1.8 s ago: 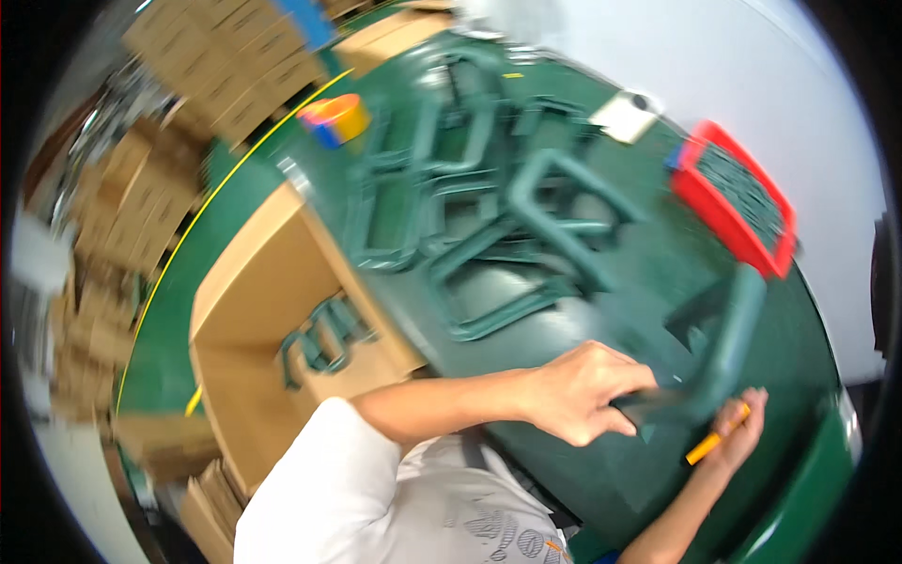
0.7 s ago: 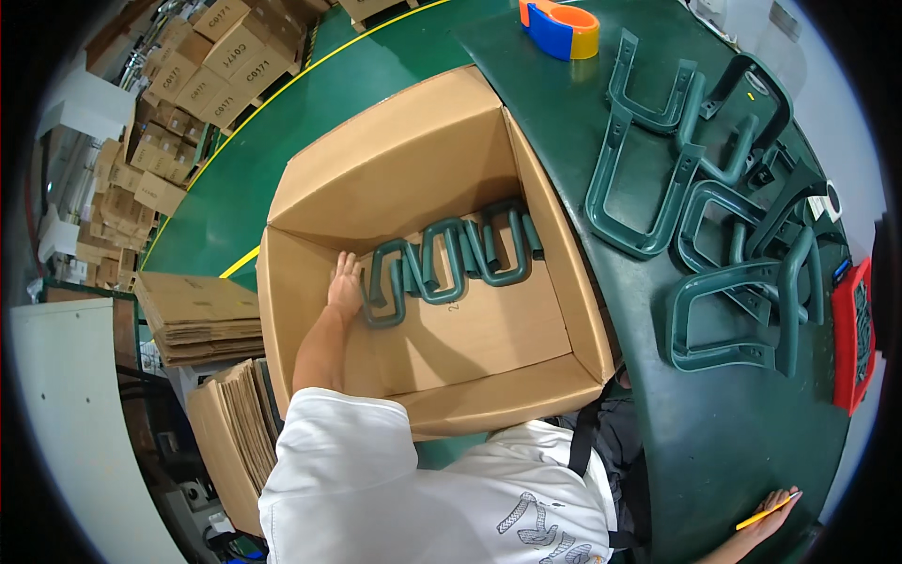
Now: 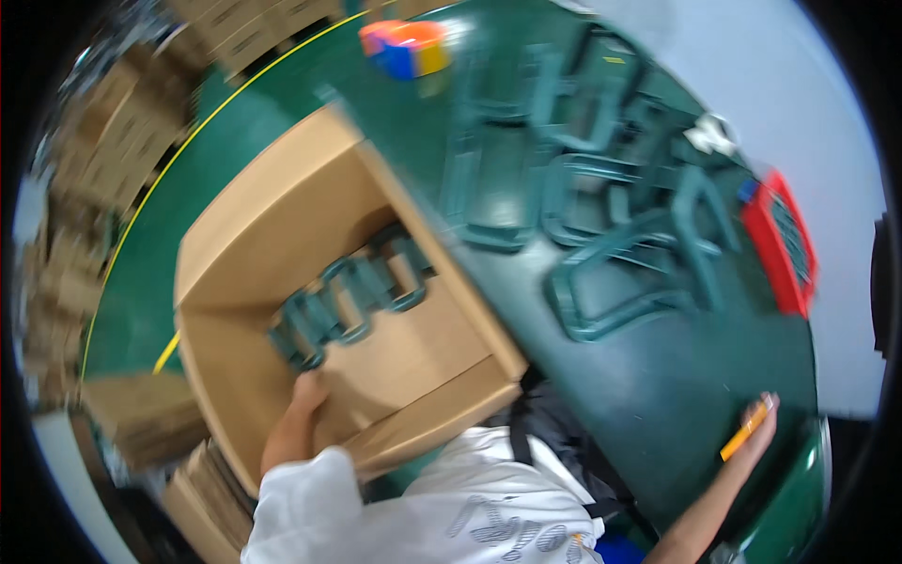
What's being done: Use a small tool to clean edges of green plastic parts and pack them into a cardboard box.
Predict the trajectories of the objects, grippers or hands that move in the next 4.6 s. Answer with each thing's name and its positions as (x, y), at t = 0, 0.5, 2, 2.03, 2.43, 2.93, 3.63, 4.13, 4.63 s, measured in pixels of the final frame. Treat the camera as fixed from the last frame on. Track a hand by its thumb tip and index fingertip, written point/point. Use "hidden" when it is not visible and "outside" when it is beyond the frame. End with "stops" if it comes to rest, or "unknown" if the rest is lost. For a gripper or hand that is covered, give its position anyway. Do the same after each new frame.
green U-shaped plastic handle: (698, 226) (698, 226) (766, 329) (764, 329) (751, 313) (760, 308) (776, 340) (741, 314) (726, 324)
yellow-handled trimming knife: (746, 430) (720, 323) (743, 407) (744, 405) (751, 382) (760, 374) (709, 411) (800, 366) (726, 405)
left hand: (324, 383)/(322, 379) (317, 294)/(324, 290) (780, 329)/(764, 340) (779, 327)/(763, 340) (767, 325)/(757, 334) (771, 332)/(765, 324) (751, 358)/(753, 344) (746, 288)/(738, 305) (730, 327)/(759, 307)
right hand: (775, 392)/(765, 392) (705, 321)/(723, 295) (751, 379)/(758, 365) (753, 379)/(762, 366) (750, 354)/(753, 346) (755, 344)/(753, 339) (722, 377)/(716, 381) (799, 337)/(798, 328) (726, 375)/(716, 378)

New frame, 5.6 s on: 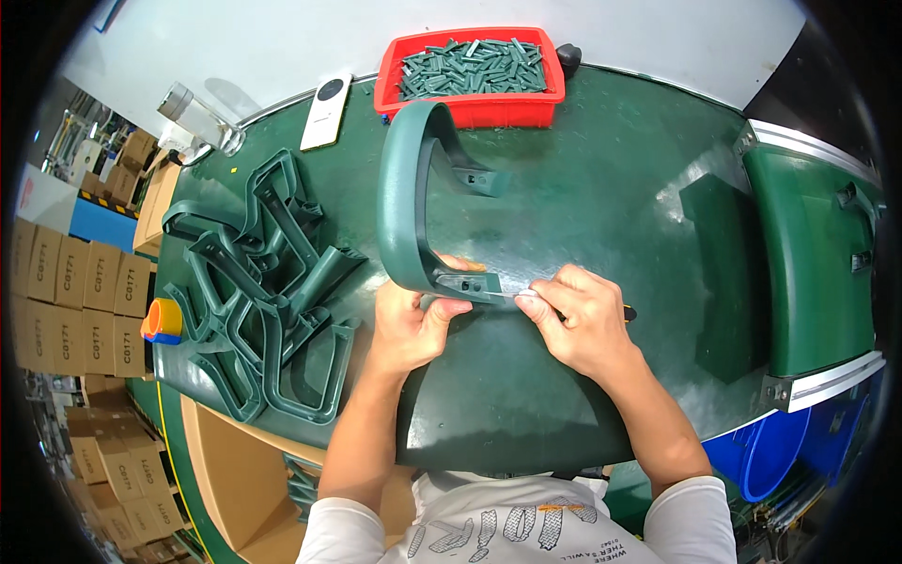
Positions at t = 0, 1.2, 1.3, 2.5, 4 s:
green U-shaped plastic handle: (420, 204) (373, 227) (373, 227) (399, 239) (422, 242)
yellow-handled trimming knife: (564, 300) (558, 315) (558, 315) (555, 334) (605, 265)
left hand: (476, 306)/(462, 272) (464, 319)/(441, 271) (465, 319)/(442, 271) (478, 336)/(462, 285) (482, 354)/(474, 297)
right hand: (523, 300)/(537, 293) (525, 320)/(534, 315) (525, 320)/(534, 315) (528, 325)/(544, 355) (581, 248)/(583, 247)

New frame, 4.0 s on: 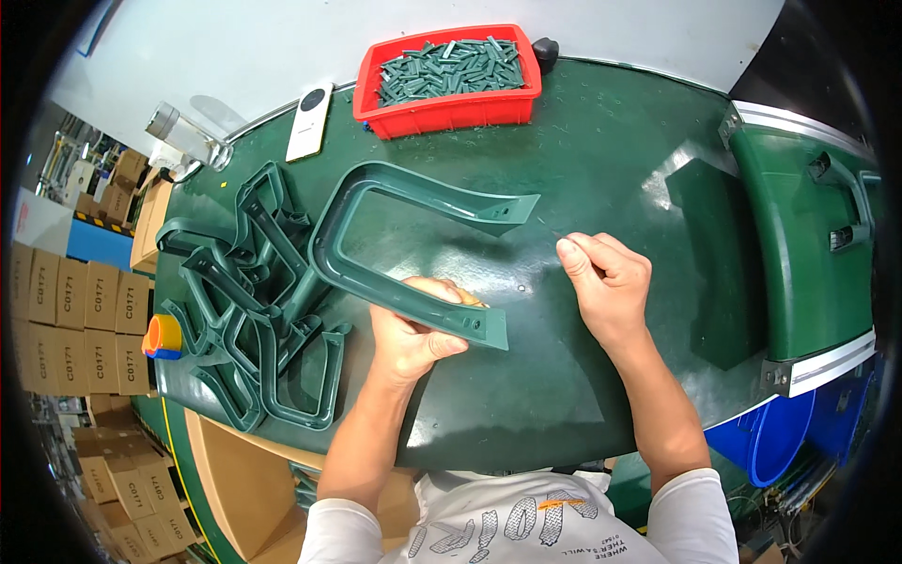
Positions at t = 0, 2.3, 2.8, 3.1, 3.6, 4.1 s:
green U-shaped plastic handle: (402, 247) (417, 253) (414, 254) (416, 253) (382, 236) (404, 263)
yellow-handled trimming knife: (589, 258) hidden (601, 294) (599, 296) (603, 269) (535, 313)
left hand: (466, 353)/(457, 298) (462, 382)/(457, 324) (463, 380)/(459, 324) (468, 371)/(463, 318) (359, 312)/(383, 259) (374, 286)/(406, 266)

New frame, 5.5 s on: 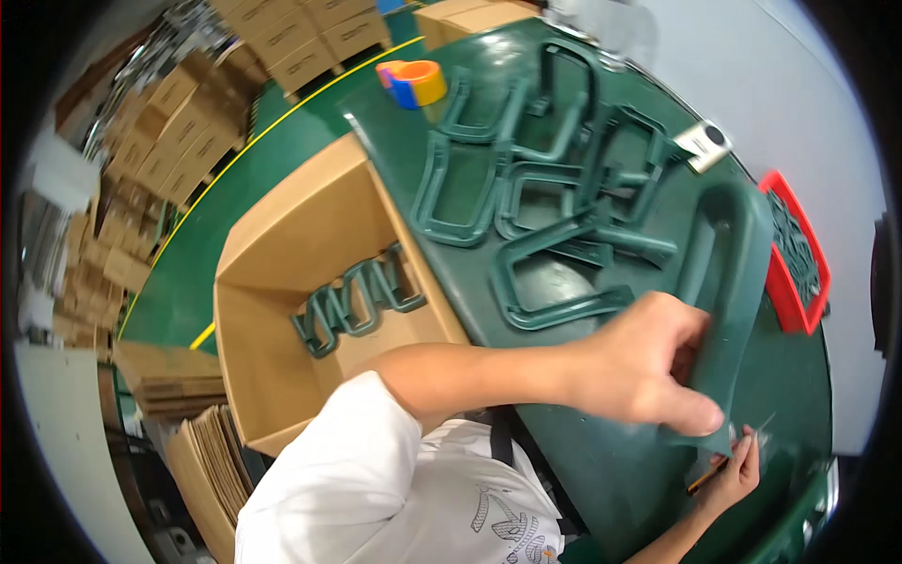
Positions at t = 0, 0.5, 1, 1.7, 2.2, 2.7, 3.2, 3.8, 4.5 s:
green U-shaped plastic handle: (726, 303) (390, 310) (442, 351) hidden hidden hidden hidden hidden hidden
green U-shaped plastic handle: hidden hidden hidden hidden (816, 492) (728, 344) (741, 328) (731, 296) (758, 331)
yellow-handled trimming knife: (724, 460) (733, 453) (711, 484) hidden (762, 502) (704, 419) (719, 399) (688, 431) (712, 413)
left hand: (698, 419)/(687, 375) (359, 349)/(359, 343) (425, 347)/(421, 348) (391, 292)/(401, 277) (724, 406)/(737, 367) (704, 287)/(695, 311) (718, 324)/(710, 325) (704, 299)/(699, 291) (703, 314)/(726, 278)

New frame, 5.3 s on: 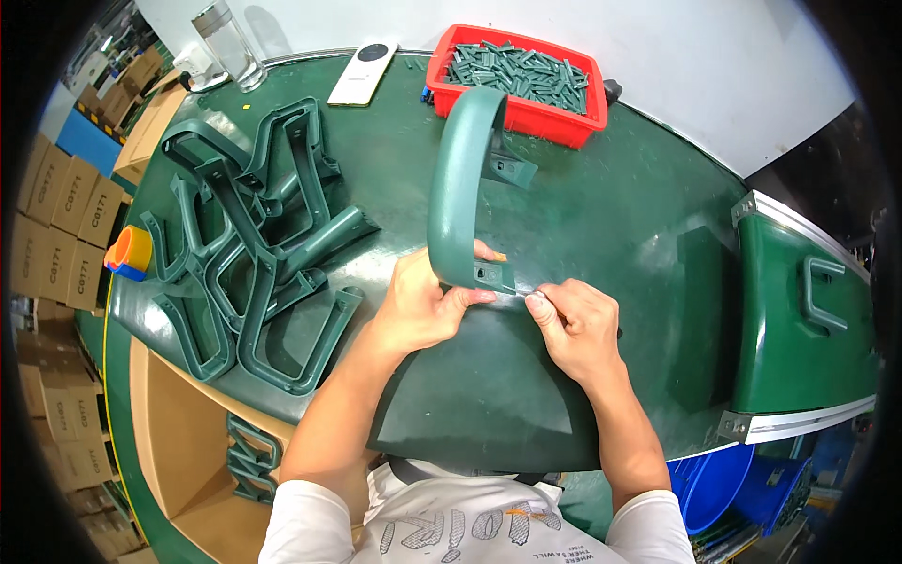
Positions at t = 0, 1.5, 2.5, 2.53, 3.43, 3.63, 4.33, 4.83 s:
green U-shaped plastic handle: (465, 190) (469, 194) (408, 198) (408, 198) (436, 211) (436, 213) (446, 215) (462, 225)
yellow-handled trimming knife: (561, 306) (564, 310) (570, 323) (570, 323) (560, 345) (558, 343) (607, 299) (614, 287)
left hand: (498, 299)/(484, 256) (496, 302)/(490, 256) (485, 314)/(472, 259) (486, 315)/(473, 259) (495, 333)/(484, 279) (493, 331)/(486, 277) (499, 334)/(490, 282) (504, 351)/(496, 295)
right hand: (528, 298)/(543, 297) (532, 296)/(544, 301) (535, 316)/(541, 318) (535, 316)/(541, 316) (551, 310)/(540, 345) (538, 325)/(536, 361) (586, 278)/(585, 276) (592, 268)/(592, 269)

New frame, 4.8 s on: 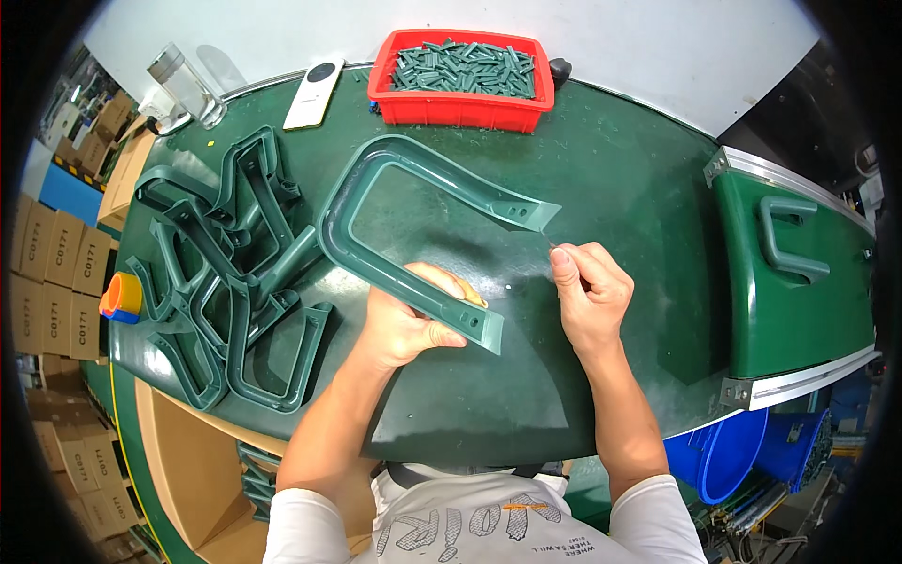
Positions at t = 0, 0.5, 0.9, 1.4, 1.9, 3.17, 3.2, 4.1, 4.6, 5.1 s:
green U-shaped plastic handle: (409, 230) (414, 236) (427, 238) (422, 238) (413, 225) (287, 265) (229, 325) (325, 431) hidden hidden
green U-shaped plastic handle: (784, 241) (784, 241) (784, 241) (784, 241) (784, 241) (784, 241) (784, 241) (784, 241) (784, 241) (705, 240)
yellow-handled trimming knife: (578, 268) (585, 264) (594, 277) (586, 300) (563, 320) (592, 308) (595, 301) (612, 280) (595, 277) (668, 252)
left hand: (466, 347)/(453, 293) (467, 360)/(459, 301) (466, 359)/(465, 309) (459, 362)/(460, 308) (468, 325)/(455, 282) (375, 371)/(331, 352) (346, 390)/(293, 376) (345, 415)/(351, 428) (298, 437)/(301, 434) (292, 462)/(300, 469)
right hand: (551, 252)/(554, 253) (565, 243)/(569, 243) (605, 222)/(577, 244) (591, 244)/(571, 281) (539, 296)/(545, 326) (615, 234)/(595, 260) (618, 227)/(597, 253) (616, 213)/(596, 230) (578, 291)/(580, 264) (653, 258)/(681, 241)

